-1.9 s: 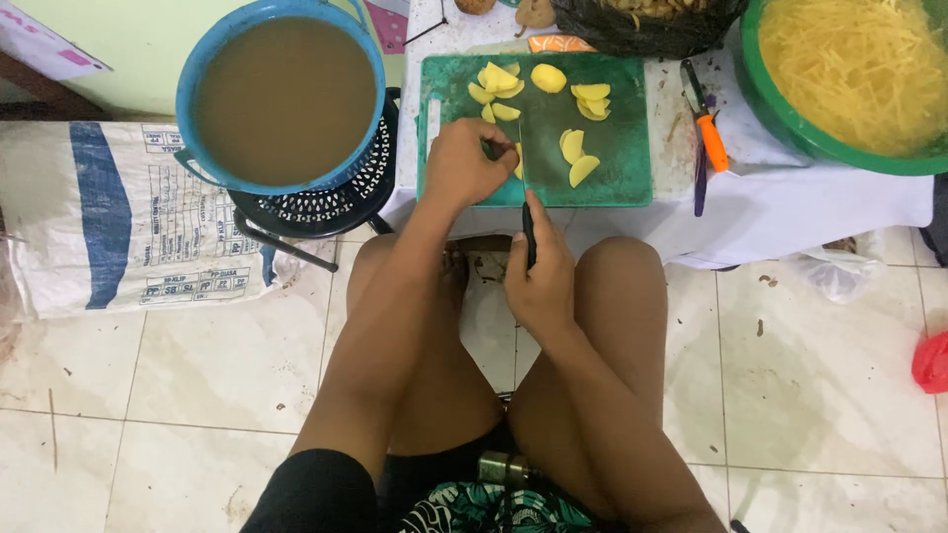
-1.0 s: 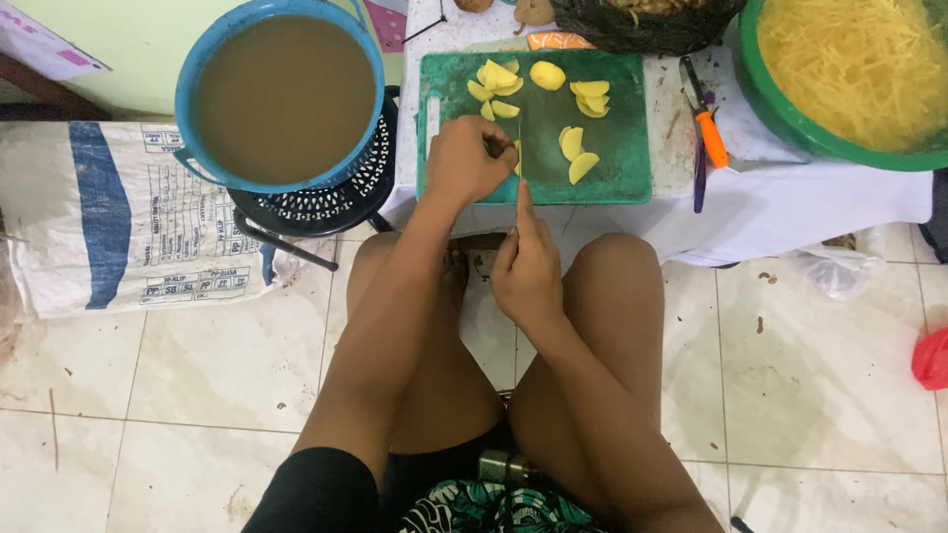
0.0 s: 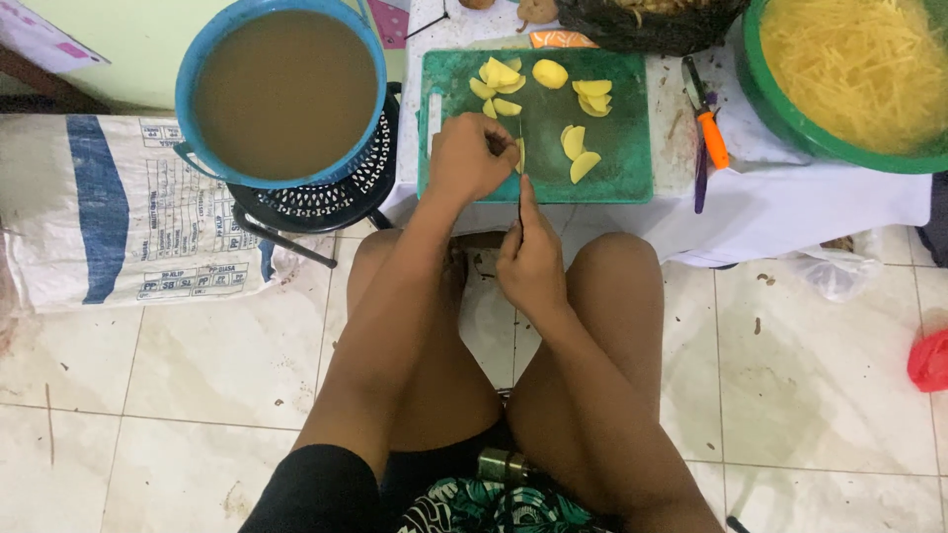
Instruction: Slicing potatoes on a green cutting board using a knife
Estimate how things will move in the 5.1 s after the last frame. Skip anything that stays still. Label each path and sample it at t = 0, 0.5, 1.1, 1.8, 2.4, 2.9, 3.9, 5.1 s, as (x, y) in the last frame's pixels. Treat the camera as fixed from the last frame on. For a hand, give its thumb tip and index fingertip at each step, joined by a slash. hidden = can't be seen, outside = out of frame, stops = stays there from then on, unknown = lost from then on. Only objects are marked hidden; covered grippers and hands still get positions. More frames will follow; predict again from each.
black-handled kitchen knife: (521, 175) (530, 206) (561, 165) (559, 172) (524, 186) (522, 183) stops
left hand: (507, 151)/(506, 151) (510, 149)/(507, 146) (539, 173)/(566, 133) (508, 153)/(532, 94) (509, 152)/(507, 146) stops
right hand: (515, 227)/(525, 179) (531, 252)/(535, 204) (556, 227)/(561, 176) (553, 222)/(567, 174) (521, 231)/(526, 184) (520, 233)/(522, 183) stops

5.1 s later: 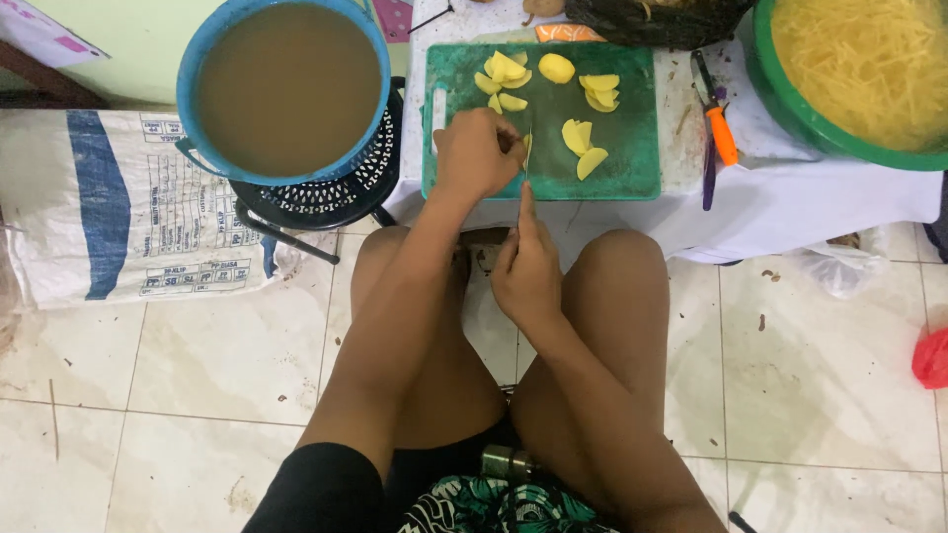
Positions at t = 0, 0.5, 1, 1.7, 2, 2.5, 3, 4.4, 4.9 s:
black-handled kitchen knife: (527, 176) (530, 195) (563, 164) (564, 200) (543, 191) (549, 179) (542, 179) (538, 175) (542, 201)
left hand: (516, 146)/(511, 141) (514, 149)/(512, 146) (543, 162)/(555, 137) (521, 148)/(534, 99) (519, 159)/(526, 150) (514, 144)/(517, 145) (514, 144)/(513, 143) (515, 147)/(517, 145) (514, 152)/(517, 152)
right hand: (518, 235)/(528, 184) (525, 248)/(533, 199) (557, 229)/(560, 179) (565, 242)/(575, 200) (553, 229)/(551, 194) (561, 219)/(560, 181) (555, 224)/(548, 179) (546, 218)/(541, 172) (548, 248)/(546, 202)

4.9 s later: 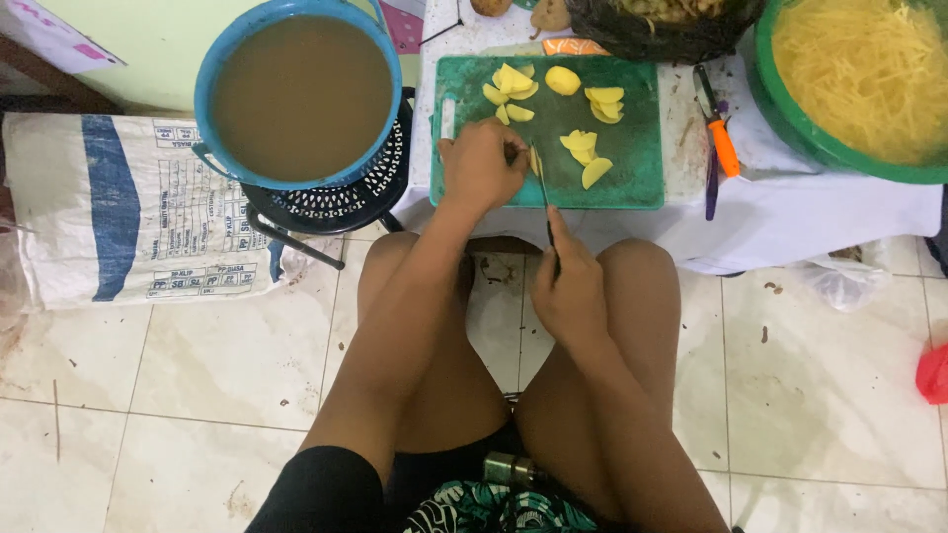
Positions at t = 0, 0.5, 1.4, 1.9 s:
black-handled kitchen knife: (547, 204) (555, 179) (590, 173) (597, 172)
peeled potato piece: (533, 160) (534, 166) (528, 135) (545, 145)
left hand: (519, 156)/(522, 157) (524, 131)/(530, 130) (518, 141)/(527, 126) (528, 151)/(537, 135)
right hand: (552, 251)/(551, 205) (563, 233)/(556, 189) (596, 212)/(605, 172) (597, 216)/(612, 170)

